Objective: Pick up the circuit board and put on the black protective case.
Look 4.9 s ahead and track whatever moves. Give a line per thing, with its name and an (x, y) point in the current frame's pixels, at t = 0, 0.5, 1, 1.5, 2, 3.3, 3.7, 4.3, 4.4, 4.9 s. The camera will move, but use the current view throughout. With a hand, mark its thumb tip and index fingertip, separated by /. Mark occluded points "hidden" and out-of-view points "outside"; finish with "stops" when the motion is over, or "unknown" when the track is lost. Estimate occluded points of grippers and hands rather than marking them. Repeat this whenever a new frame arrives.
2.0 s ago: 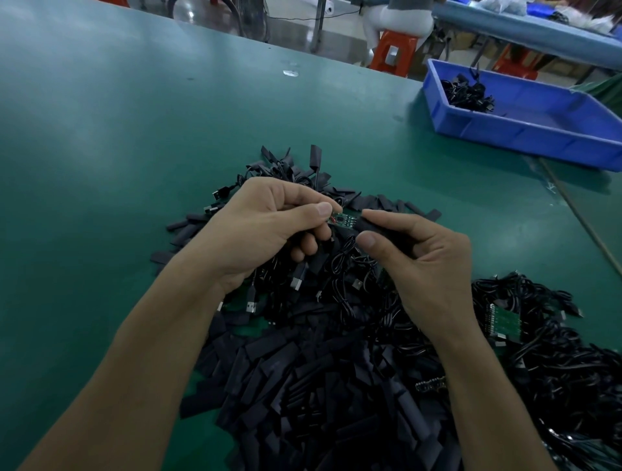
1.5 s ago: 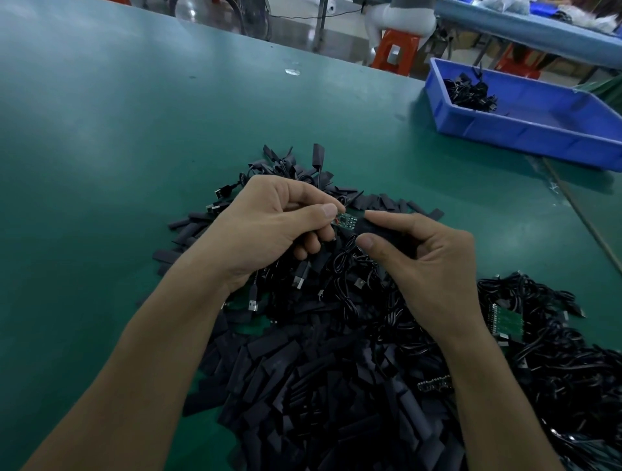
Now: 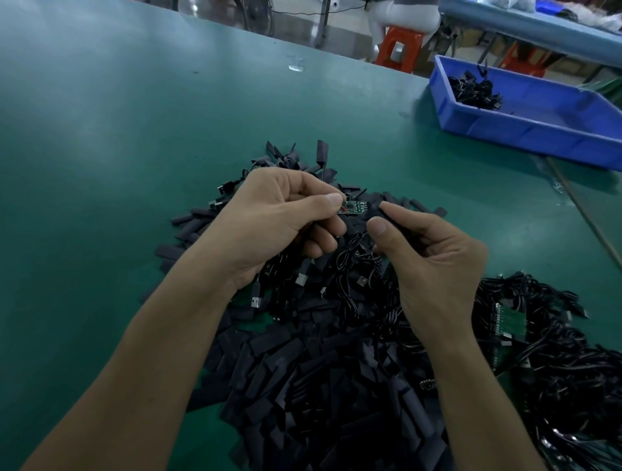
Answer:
small green circuit board with cable: (355, 208) (353, 208) (356, 217) (351, 219) (356, 218) (357, 225) (359, 231) (358, 220) (359, 218) (376, 209)
black protective sleeve: (397, 225) (388, 221) (385, 229) (391, 230) (395, 232) (383, 230) (386, 232) (371, 218) (371, 217) (390, 202)
left hand: (336, 201)/(339, 207) (336, 204)/(338, 211) (344, 216)/(346, 216) (347, 228)/(340, 222) (350, 223)/(344, 207) (349, 228)/(347, 226) (352, 234)/(347, 227) (345, 225)/(343, 217) (347, 221)/(336, 214) (363, 218)/(339, 217)
right hand: (375, 218)/(386, 199) (366, 222)/(379, 196) (362, 231)/(366, 208) (370, 230)/(373, 207) (374, 230)/(375, 213) (367, 230)/(370, 211) (367, 228)/(367, 220) (382, 213)/(402, 198) (388, 213)/(402, 198) (381, 208)/(411, 181)

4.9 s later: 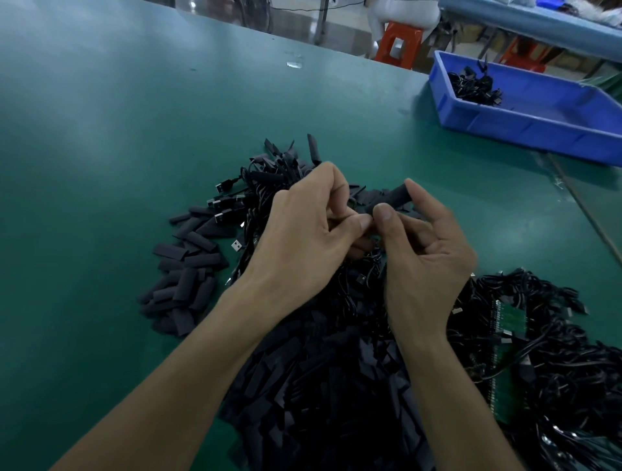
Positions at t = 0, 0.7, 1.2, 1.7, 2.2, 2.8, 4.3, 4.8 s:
small green circuit board with cable: (374, 206) (368, 199) (369, 201) (278, 130) hidden hidden hidden hidden
black protective sleeve: (389, 199) (380, 193) (379, 195) (280, 121) hidden hidden hidden hidden
small green circuit board with cable: hidden hidden hidden hidden (376, 230) (401, 228) (336, 203) (338, 189)
strip of green circuit boards with cables: hidden hidden hidden (402, 278) (402, 233) (422, 230) hidden hidden
left hand: (362, 215)/(337, 214) (362, 204)/(336, 207) (358, 210)/(335, 211) (285, 151)/(259, 153) (305, 152)/(294, 150) (396, 220)/(373, 223) (317, 196)/(341, 192) (322, 192)/(320, 193)
right hand: (379, 205)/(410, 178) (373, 202)/(399, 174) (372, 206)/(393, 176) (356, 313)/(363, 257) (379, 236)/(391, 227) (404, 231)/(400, 227) (327, 284)/(322, 270) (314, 290)/(309, 291)

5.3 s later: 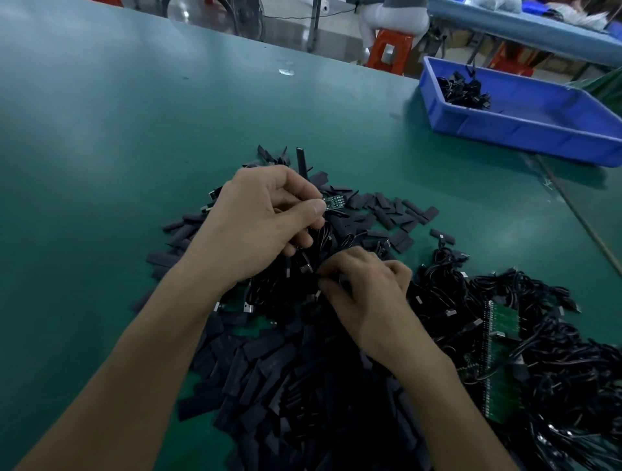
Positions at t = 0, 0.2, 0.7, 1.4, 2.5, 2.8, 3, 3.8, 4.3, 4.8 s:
small green circuit board with cable: (334, 203) (334, 209) (330, 205) (329, 205) (339, 224) (346, 228) (346, 227) (343, 233) (348, 237) (344, 232)
left hand: (317, 204)/(316, 203) (320, 207)/(318, 207) (317, 206)/(313, 204) (317, 206)/(313, 205) (331, 226)/(325, 225) (336, 229)/(330, 229) (340, 229)/(334, 229) (335, 233)/(332, 232) (352, 236)/(336, 236) (336, 232)/(327, 245)
right hand: (319, 278)/(313, 279) (353, 247)/(347, 236) (342, 290)/(327, 285) (312, 314)/(304, 305) (364, 231)/(366, 212) (359, 233)/(363, 216) (355, 235)/(366, 209) (352, 241)/(358, 216) (350, 245)/(352, 224) (352, 246)/(355, 220)

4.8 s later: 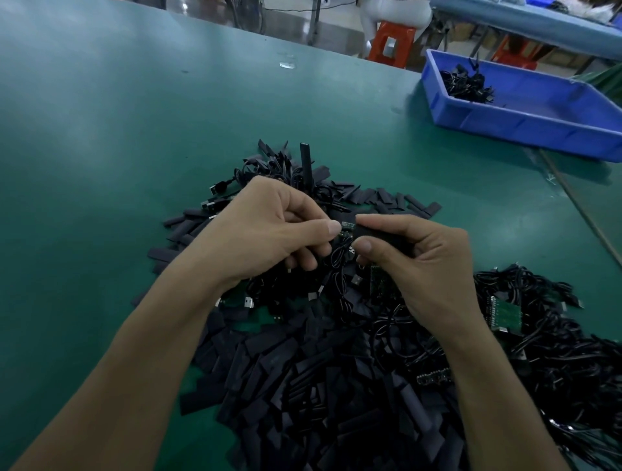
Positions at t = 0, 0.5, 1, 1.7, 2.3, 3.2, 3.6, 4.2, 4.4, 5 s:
small green circuit board with cable: (347, 227) (345, 234) (352, 216) (353, 177) (289, 141) hidden hidden hidden hidden hidden
black protective sleeve: (381, 238) (374, 241) (368, 211) (362, 171) (292, 138) hidden hidden hidden hidden hidden
small green circuit board with cable: hidden hidden hidden hidden (382, 237) (389, 227) (393, 228) (305, 115) (329, 169) (349, 198)
strip of green circuit boards with cables: (379, 282) (379, 282) (379, 282) (393, 262) (406, 244) (416, 227) (409, 229) hidden hidden hidden
left hand: (339, 227)/(330, 241) (338, 234)/(334, 244) (343, 221)/(336, 233) (340, 182)/(336, 200) (279, 136)/(271, 156) (403, 237)/(377, 238) (405, 244)/(387, 244) (294, 119)/(313, 146) (313, 175)/(334, 167) (327, 204)/(344, 200)
right hand: (355, 241)/(358, 215) (350, 238)/(351, 218) (371, 211)/(391, 192) (356, 221)/(378, 168) (370, 248)/(391, 234) (404, 223)/(409, 222) (407, 229)/(396, 233) (428, 269)/(428, 244) (388, 269)/(368, 251) (370, 273)/(372, 269)

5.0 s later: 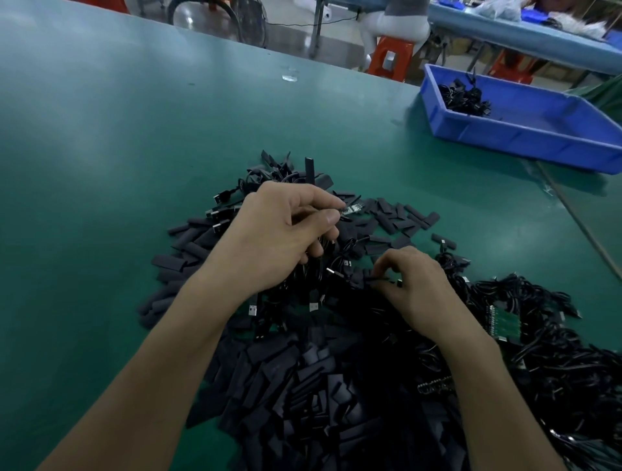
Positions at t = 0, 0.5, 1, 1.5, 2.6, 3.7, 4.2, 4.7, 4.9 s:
small green circuit board with cable: (351, 209) (349, 218) (351, 222) (355, 223) (349, 242) (351, 235) (348, 243) (357, 227) (363, 218)
black protective sleeve: (377, 280) (375, 233) (398, 230) (393, 230) (382, 244) (381, 244) (375, 248) (366, 220) (370, 212)
left hand: (329, 214)/(346, 210) (333, 221)/(340, 211) (333, 225)/(341, 220) (338, 225)/(343, 222) (338, 241)/(348, 238) (344, 236)/(337, 249) (342, 242)/(336, 251) (354, 240)/(344, 248) (357, 236)/(350, 243)
right hand: (371, 282)/(372, 278) (365, 241)/(363, 226) (375, 228)/(382, 212) (373, 227)/(378, 215) (366, 250)/(364, 225) (363, 244)/(362, 224) (358, 244)/(356, 227) (371, 220)/(386, 203) (363, 218)/(387, 199)

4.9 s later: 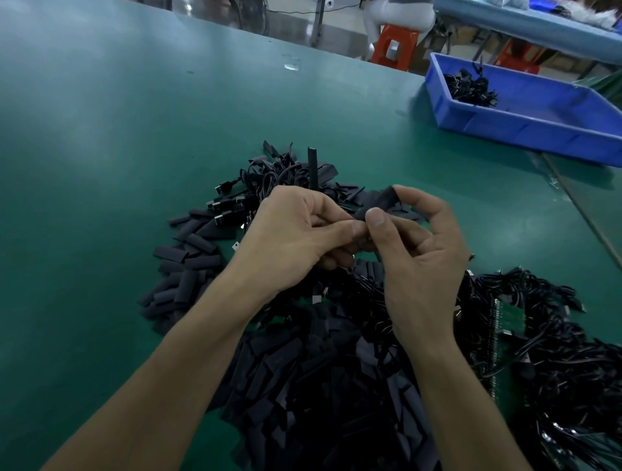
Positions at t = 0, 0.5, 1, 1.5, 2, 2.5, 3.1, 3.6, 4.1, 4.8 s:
small green circuit board with cable: (369, 209) (372, 201) (291, 120) hidden hidden hidden hidden hidden hidden hidden
black protective sleeve: (377, 203) (381, 194) (290, 111) hidden hidden hidden hidden hidden hidden hidden
small green circuit board with cable: hidden hidden hidden hidden hidden hidden (377, 232) (380, 213) (350, 169) (356, 178)
strip of green circuit boards with cables: hidden hidden hidden hidden hidden hidden (391, 231) (394, 209) (411, 210) hidden
left hand: (363, 227)/(355, 235) (370, 218)/(363, 226) (308, 148)/(301, 157) (319, 150)/(296, 152) (406, 204)/(382, 191) (366, 244)/(319, 250) (381, 246)/(367, 236) (398, 235)/(375, 229) (366, 184)/(360, 201) (351, 179)/(352, 219)
right hand: (369, 209)/(395, 189) (378, 201)/(397, 177) (403, 228)/(400, 222) (356, 286)/(367, 283) (374, 254)/(367, 240) (427, 223)/(425, 228) (389, 243)/(395, 231) (389, 214)/(394, 213) (405, 213)/(411, 214) (359, 260)/(366, 252)

